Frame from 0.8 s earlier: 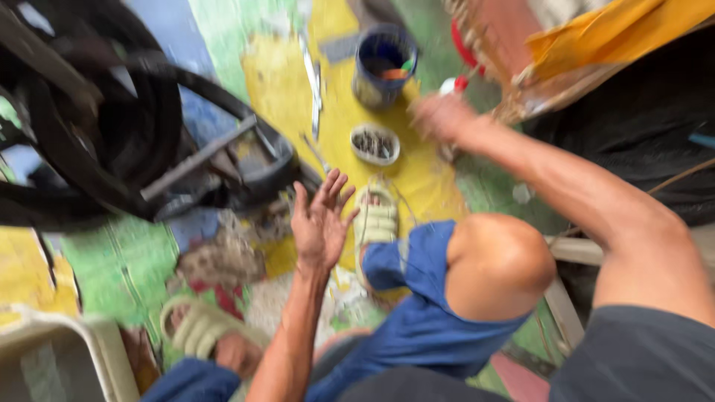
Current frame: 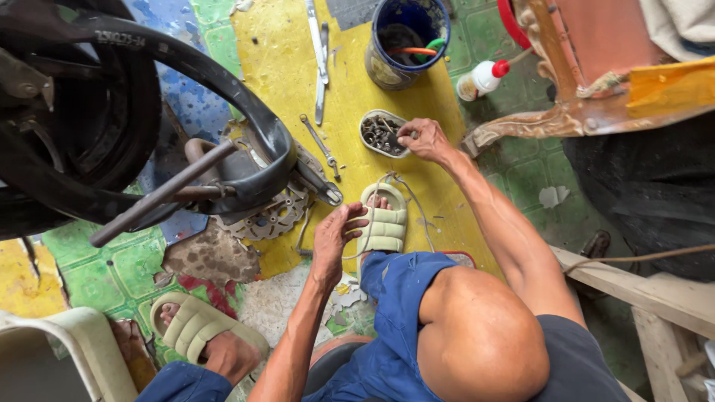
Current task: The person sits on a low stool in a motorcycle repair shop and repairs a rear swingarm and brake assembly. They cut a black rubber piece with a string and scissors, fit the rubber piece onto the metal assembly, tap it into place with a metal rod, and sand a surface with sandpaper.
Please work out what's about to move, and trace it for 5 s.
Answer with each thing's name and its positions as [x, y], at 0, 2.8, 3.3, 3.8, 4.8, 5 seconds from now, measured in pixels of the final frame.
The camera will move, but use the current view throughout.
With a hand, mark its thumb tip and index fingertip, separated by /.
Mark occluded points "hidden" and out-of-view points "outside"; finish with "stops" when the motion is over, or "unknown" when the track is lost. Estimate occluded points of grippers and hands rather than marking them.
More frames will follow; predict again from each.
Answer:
black-handled scissors: hidden hidden [317, 210] [237, 239] [327, 168] [326, 169]
small black rubber piece: hidden [412, 187] [269, 238] [230, 234] [302, 218] [305, 218]
left hand: [344, 208]/[360, 207] [396, 183]/[403, 178] [235, 231]/[249, 231] [200, 232]/[215, 227] [272, 243]/[289, 234] [288, 239]/[297, 228]

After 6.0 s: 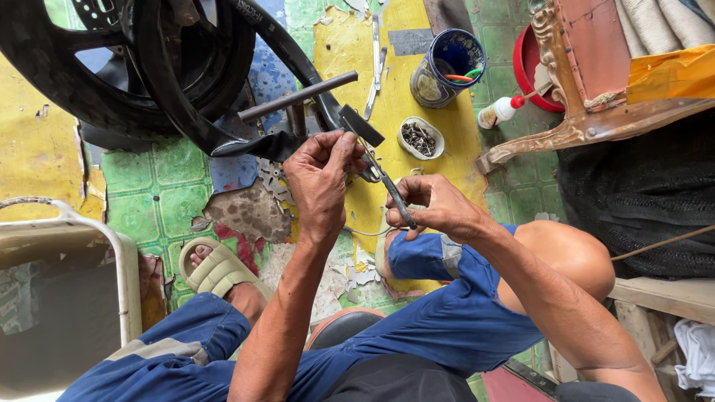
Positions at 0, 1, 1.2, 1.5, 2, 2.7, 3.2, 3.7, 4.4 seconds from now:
small black rubber piece: [361, 125] [373, 142] [371, 145] [372, 144] [371, 150] [375, 153] [378, 153] [375, 160] [372, 124]
left hand: [348, 135]/[351, 136] [362, 147]/[364, 158] [360, 150]/[362, 163] [354, 149]/[361, 158] [360, 154]/[360, 166] [362, 160]/[362, 173] [365, 161]/[364, 171] [354, 153]/[359, 162] [354, 144]/[360, 139]
right hand: [393, 219]/[396, 210] [398, 212]/[399, 212] [400, 214]/[407, 214] [396, 215]/[407, 216] [387, 221]/[402, 218] [392, 222]/[409, 220] [395, 223]/[417, 217] [401, 227]/[422, 219] [375, 211]/[390, 210]

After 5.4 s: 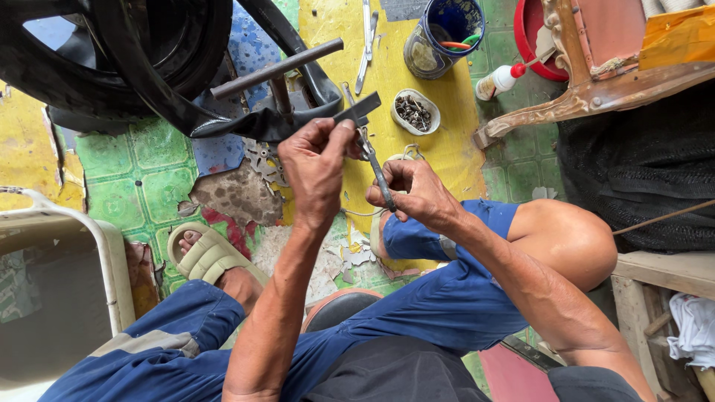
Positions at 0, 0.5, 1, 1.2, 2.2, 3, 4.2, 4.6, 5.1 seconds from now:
black-handled scissors: [372, 159] [372, 158] [375, 158] [378, 160] [382, 167] [381, 162] [379, 167] [378, 168] [375, 176]
small black rubber piece: [357, 109] [356, 112] [357, 113] [363, 118] [365, 135] [372, 129] [373, 137] [371, 138] [359, 129]
left hand: [347, 123]/[352, 132] [348, 124]/[353, 136] [350, 127]/[357, 137] [353, 131]/[358, 141] [345, 127]/[343, 142] [358, 132]/[357, 145] [352, 140]/[351, 144] [352, 142]/[352, 149] [337, 130]/[339, 135]
right hand: [374, 195]/[387, 195] [375, 197]/[392, 196] [375, 196]/[394, 198] [380, 197]/[395, 196] [396, 207]/[401, 204] [385, 199]/[395, 196] [386, 206]/[387, 204] [385, 210]/[399, 202] [384, 211]/[395, 206]

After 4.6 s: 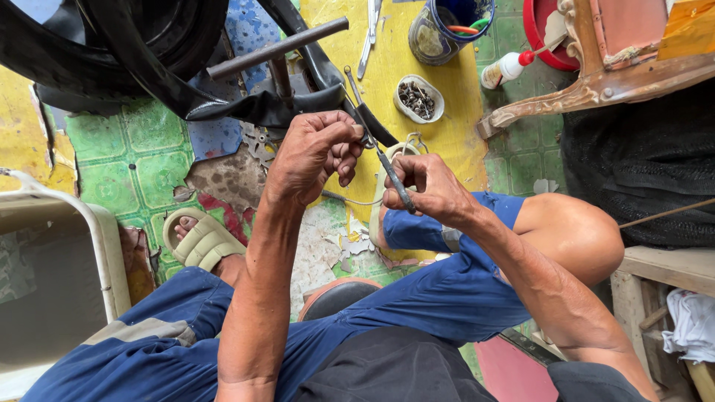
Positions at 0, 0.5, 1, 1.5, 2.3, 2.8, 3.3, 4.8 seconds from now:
black-handled scissors: [381, 156] [378, 164] [414, 83] [407, 96] [428, 100] [445, 100] [428, 109] [458, 118]
small black rubber piece: [375, 125] [362, 115] [389, 113] [392, 133] [412, 140] [426, 145] [419, 151] [462, 109]
left hand: [355, 129]/[355, 136] [340, 116]/[342, 121] [382, 126]/[384, 128] [387, 136]/[389, 144] [350, 109]/[355, 117] [420, 154]/[427, 151] [423, 155]/[424, 146] [451, 117]/[442, 118]
right hand: [387, 201]/[402, 192] [386, 201]/[397, 196] [403, 135]/[425, 114] [402, 147]/[421, 124] [420, 160]/[432, 124] [450, 144]/[479, 114] [431, 152]/[456, 122] [456, 137]/[470, 126]

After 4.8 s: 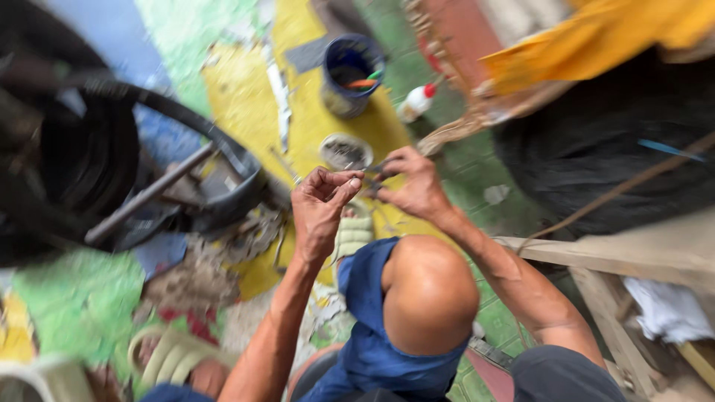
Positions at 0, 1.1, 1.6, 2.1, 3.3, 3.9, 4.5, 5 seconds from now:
small black rubber piece: [361, 174] [503, 158] hidden hidden [251, 242] [251, 235] [249, 236] [236, 236]
left hand: [353, 185]/[347, 187] [495, 173]/[479, 167] [598, 104]/[576, 98] [400, 101]/[399, 102] [241, 241]/[247, 237] [244, 235]/[250, 232] [241, 238]/[249, 236] [227, 241]/[234, 239]

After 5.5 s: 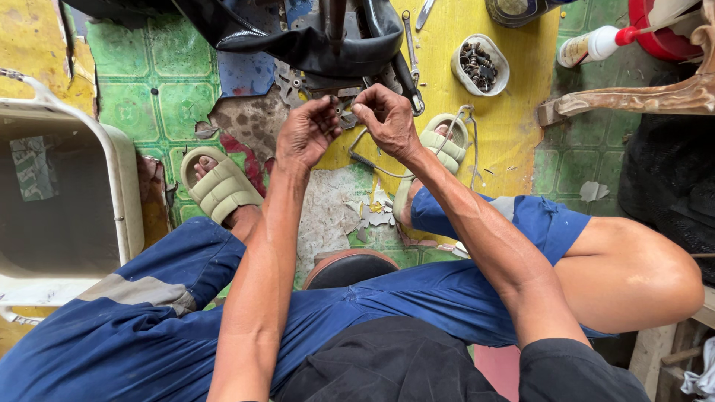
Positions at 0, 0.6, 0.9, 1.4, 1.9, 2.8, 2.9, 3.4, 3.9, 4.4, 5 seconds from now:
small black rubber piece: [337, 103] [348, 103] [348, 103] [366, 81] [368, 80] [361, 70] [362, 68] [361, 68] [362, 66] hidden hidden
left hand: [324, 99]/[329, 102] [335, 103]/[343, 104] [338, 103]/[342, 106] [323, 118]/[333, 111] [309, 117]/[299, 108] [328, 88]/[318, 55] [329, 89]/[321, 59] [333, 84]/[334, 64] [338, 81]/[338, 66] [338, 76]/[338, 59] [330, 72]/[334, 49]
right hand: [354, 108]/[358, 108] [348, 113]/[350, 97] [350, 110]/[351, 97] [367, 88]/[369, 79] [372, 85]/[375, 76] [363, 74]/[365, 67] [363, 74]/[365, 67] [362, 72]/[362, 62] [364, 70]/[365, 61] [357, 71]/[362, 58] [348, 68]/[358, 62]

